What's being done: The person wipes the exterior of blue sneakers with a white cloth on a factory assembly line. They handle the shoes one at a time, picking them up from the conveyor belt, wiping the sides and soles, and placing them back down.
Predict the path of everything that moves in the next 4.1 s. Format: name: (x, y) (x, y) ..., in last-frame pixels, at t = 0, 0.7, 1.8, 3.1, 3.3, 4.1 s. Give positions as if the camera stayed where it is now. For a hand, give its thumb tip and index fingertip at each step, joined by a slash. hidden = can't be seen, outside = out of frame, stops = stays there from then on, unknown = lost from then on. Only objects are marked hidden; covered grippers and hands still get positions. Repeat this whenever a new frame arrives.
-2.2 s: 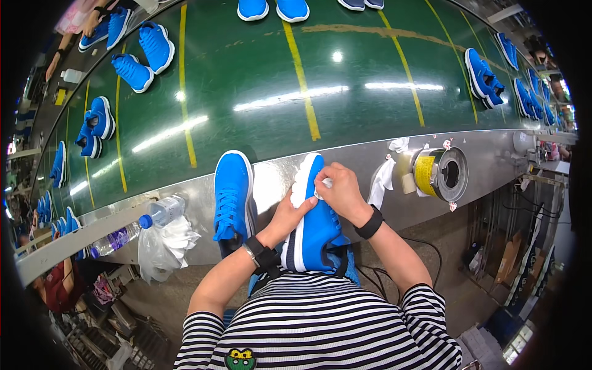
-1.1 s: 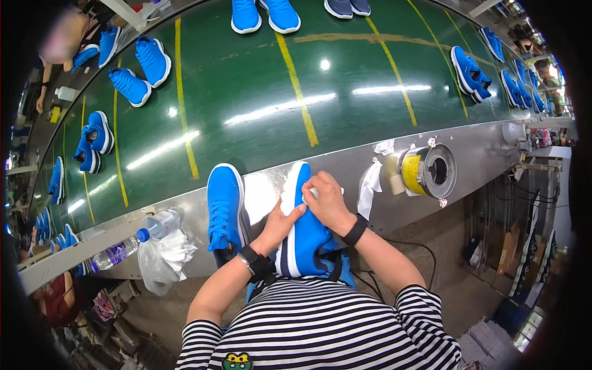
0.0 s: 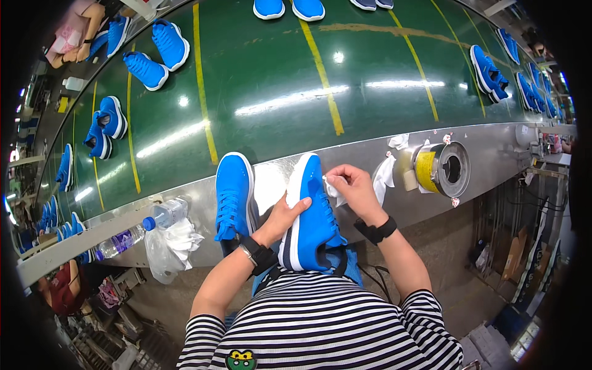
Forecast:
blue sneaker with white sole: (308, 215) (308, 216) (305, 213) (312, 207) (310, 211) (316, 205)
white wiping cloth: (331, 189) (325, 194) (346, 203) (369, 186) stops
left hand: (309, 202)/(306, 191) (311, 203)/(307, 189) (297, 203)/(304, 192) (294, 192)/(307, 180) (292, 196)/(304, 184) (236, 225)/(237, 209)
right hand: (329, 181)/(327, 178) (322, 190)/(319, 184) (347, 186)/(345, 181) (318, 239)/(323, 213) (318, 238)/(321, 216) (327, 230)/(327, 214)

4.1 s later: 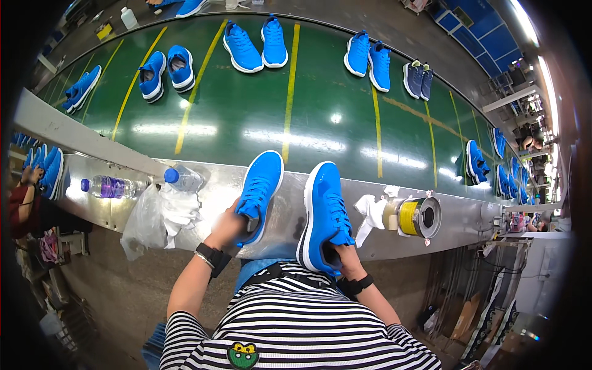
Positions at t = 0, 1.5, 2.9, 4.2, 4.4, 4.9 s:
blue sneaker with white sole: (325, 217) (317, 187) (325, 185) (313, 182) (312, 186) (318, 174)
blue sneaker with white sole: (258, 197) (264, 188) (259, 176) (279, 181) stops
left hand: (242, 218)/(247, 205) (252, 224)/(236, 189) (237, 173)/(252, 179) (278, 197)/(268, 190) (255, 133)/(246, 114) (181, 96)/(185, 86)
right hand: (330, 239)/(330, 228) (325, 225)/(344, 196) (345, 187)/(333, 186) (313, 217)/(319, 197) (321, 217)/(334, 199) (312, 244)/(310, 230)

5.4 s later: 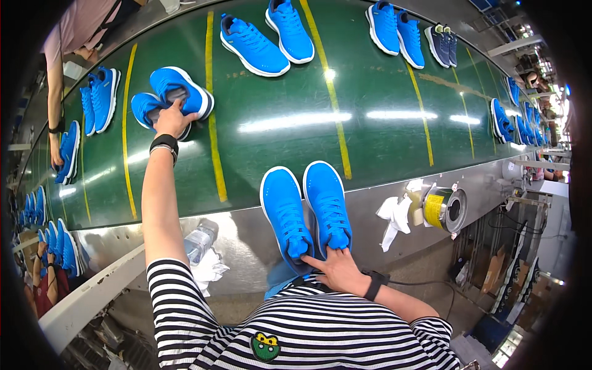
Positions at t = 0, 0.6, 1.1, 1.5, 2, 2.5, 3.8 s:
blue sneaker with white sole: (327, 208) (438, 259) (467, 138) (459, 154) (459, 225) stops
blue sneaker with white sole: (286, 216) (354, 224) (408, 132) (417, 139) (429, 206) stops
blue sneaker with white sole: (153, 113) (208, 136) (263, 226) (272, 234) (270, 228) (279, 234) (269, 233)
blue sneaker with white sole: (183, 92) (427, 317) (334, 247) (324, 242) (319, 252) (335, 247) (330, 255)
left hand: (194, 119)/(183, 102) (235, 136)/(213, 114) (299, 275)/(298, 260) (312, 284)/(315, 270) (278, 255)/(270, 239) (277, 262)/(279, 249) (259, 252)/(265, 245)
right hand: (317, 277)/(304, 258) (360, 261)/(366, 244) (406, 162)/(409, 146) (406, 166)/(405, 140) (325, 245)/(327, 220) (342, 241)/(337, 229) (345, 238)/(338, 227)

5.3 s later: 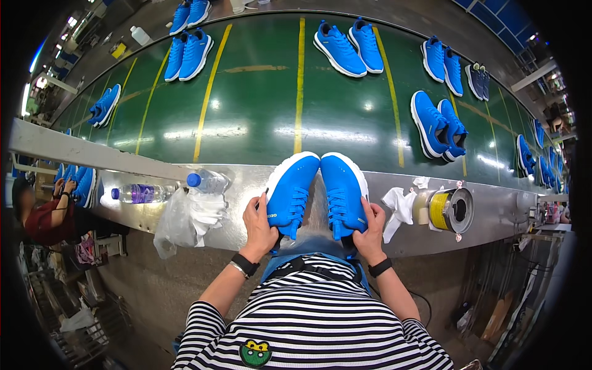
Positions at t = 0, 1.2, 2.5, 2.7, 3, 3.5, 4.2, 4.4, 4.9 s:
blue sneaker with white sole: (290, 194) (294, 199) (301, 183) (301, 183) (300, 184) (283, 168) (290, 170) (287, 176) (287, 195)
blue sneaker with white sole: (344, 195) (336, 201) (336, 188) (334, 190) (334, 190) (355, 177) (352, 174) (354, 191) (356, 211)
left hand: (270, 224)/(263, 194) (278, 202)/(273, 192) (287, 185)/(294, 185) (301, 205)/(296, 189) (296, 213)/(292, 194) (279, 193)/(293, 191) (279, 188)/(296, 187) (278, 190)/(290, 188) (268, 201)/(275, 193)
right hand: (359, 229)/(363, 199) (352, 210)/(357, 195) (353, 192)/(348, 187) (339, 206)/(348, 190) (337, 212)/(346, 190) (352, 194)/(348, 179) (359, 188)/(351, 176) (361, 200)/(355, 188) (370, 212)/(363, 201)

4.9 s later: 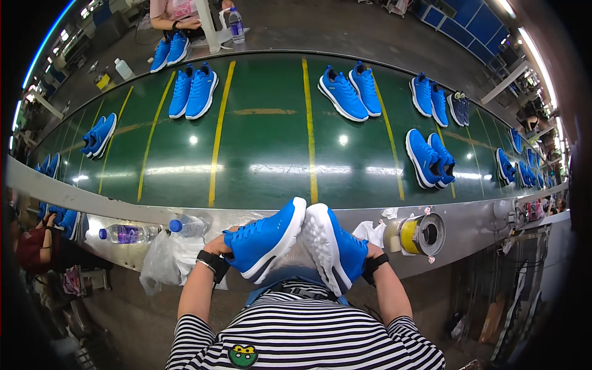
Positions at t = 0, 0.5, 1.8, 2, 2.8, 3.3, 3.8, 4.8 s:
blue sneaker with white sole: (266, 240) (291, 184) (393, 166) stops
blue sneaker with white sole: (334, 248) (344, 200) (415, 166) stops
blue sneaker with white sole: (95, 135) (95, 135) (95, 135) (95, 135) (95, 135) (107, 130) (76, 207) (282, 237)
blue sneaker with white sole: (105, 135) (105, 135) (105, 135) (105, 135) (105, 135) (122, 127) (88, 206) (314, 233)
left hand: (250, 243)/(256, 235) (270, 199)/(273, 185) (255, 297)/(253, 287) (211, 295)/(211, 285) (104, 158)/(104, 144) (117, 151)/(118, 141) (79, 223)/(79, 207) (299, 287)/(298, 268)
right hand: (348, 248)/(341, 238) (357, 218)/(354, 210) outside outside/(88, 258) (70, 193)/(85, 174) (79, 230)/(104, 204) (79, 191)/(89, 181) (308, 273)/(322, 247)

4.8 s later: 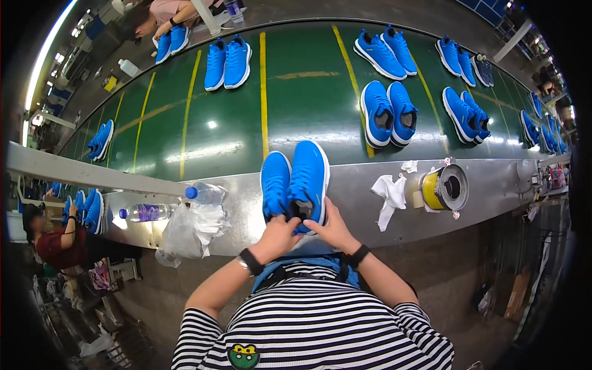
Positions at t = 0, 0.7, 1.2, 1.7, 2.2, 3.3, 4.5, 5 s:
blue sneaker with white sole: (276, 188) (277, 197) (282, 194) (283, 192) (270, 192) (275, 198) (263, 187) (262, 186)
blue sneaker with white sole: (308, 184) (332, 194) (330, 188) (337, 190) (330, 189) (315, 191) (321, 179) (321, 176)
left hand: (299, 239)/(298, 220) (271, 218)/(277, 211) (276, 218)/(280, 209) (270, 208)/(276, 204) (261, 216)/(258, 192) (266, 198)/(264, 190) (250, 175)/(261, 184) (244, 174)/(259, 183)
right hand: (307, 224)/(322, 200) (343, 210)/(341, 201) (344, 201)/(336, 198) (347, 211)/(345, 195) (345, 211)/(348, 185) (325, 198)/(329, 180) (337, 172)/(334, 170) (337, 168)/(336, 168)

